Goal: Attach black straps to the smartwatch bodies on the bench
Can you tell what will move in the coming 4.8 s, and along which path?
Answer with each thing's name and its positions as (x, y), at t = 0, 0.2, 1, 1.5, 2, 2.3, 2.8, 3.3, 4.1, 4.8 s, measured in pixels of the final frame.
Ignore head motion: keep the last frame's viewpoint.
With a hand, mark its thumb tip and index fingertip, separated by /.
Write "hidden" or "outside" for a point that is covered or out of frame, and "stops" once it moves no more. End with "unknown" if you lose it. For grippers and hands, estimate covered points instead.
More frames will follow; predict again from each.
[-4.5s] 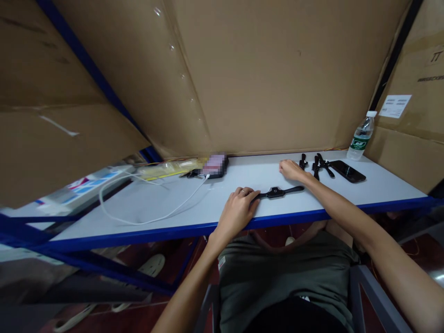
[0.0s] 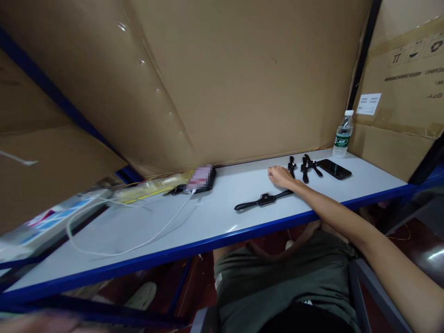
right hand: (272, 176)/(269, 178) (266, 177)/(264, 179) (263, 196)/(263, 196) (263, 197)/(264, 196) (262, 194)/(266, 194) (266, 190)/(266, 195) (262, 194)/(261, 195) (264, 192)/(268, 195) (263, 192)/(263, 195) (264, 195)/(273, 200)

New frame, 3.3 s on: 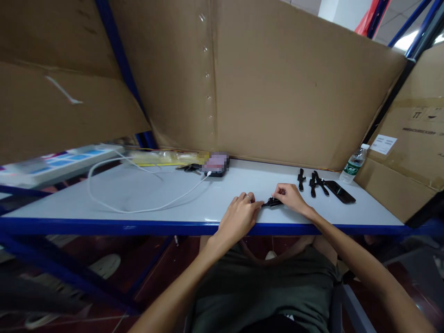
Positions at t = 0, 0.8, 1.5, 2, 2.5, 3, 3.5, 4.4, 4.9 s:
left hand: (256, 208)/(263, 205) (257, 208)/(263, 204) (263, 209)/(265, 204) (262, 207)/(269, 195) (262, 207)/(268, 200) (261, 207)/(267, 203) stops
right hand: (272, 196)/(275, 199) (272, 196)/(271, 199) (273, 199)/(281, 206) (281, 192)/(275, 193) stops

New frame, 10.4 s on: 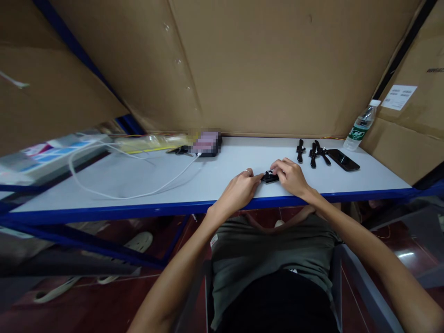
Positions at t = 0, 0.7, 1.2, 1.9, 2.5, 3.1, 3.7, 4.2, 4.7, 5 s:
black smartwatch with straps: (271, 178) (271, 177) (272, 177) (281, 169) (288, 149) stops
black smartwatch with straps: (323, 153) (323, 153) (323, 153) (323, 153) (326, 152) (325, 147) (273, 181) (273, 178) (271, 178) (268, 176)
right hand: (279, 170)/(269, 171) (279, 170)/(270, 175) (285, 171)/(280, 171) (286, 180)/(283, 180) (329, 157)/(331, 156) (325, 151)/(326, 157) (284, 188)/(288, 186) (277, 173)/(276, 172) (277, 172)/(272, 175) (275, 170)/(269, 172)

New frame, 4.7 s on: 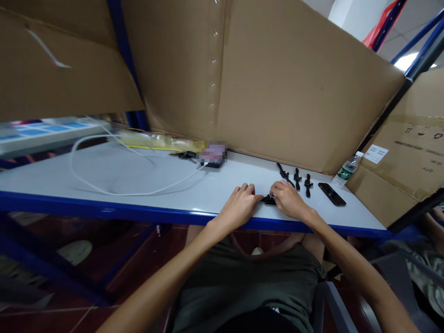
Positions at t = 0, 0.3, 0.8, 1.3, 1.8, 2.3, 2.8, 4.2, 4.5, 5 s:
black smartwatch with straps: (268, 200) (266, 198) (261, 178) (267, 180) (264, 180) (267, 181) stops
left hand: (251, 201)/(262, 198) (251, 197)/(258, 196) (251, 175)/(258, 177) (254, 177)/(261, 178) stops
right hand: (275, 196)/(270, 198) (274, 193)/(267, 194) (269, 176)/(264, 175) (273, 178)/(264, 178) (272, 175)/(264, 174) (275, 176)/(266, 173) (275, 177)/(264, 173) (277, 176)/(267, 172) (274, 176)/(263, 174) (267, 177)/(268, 176)

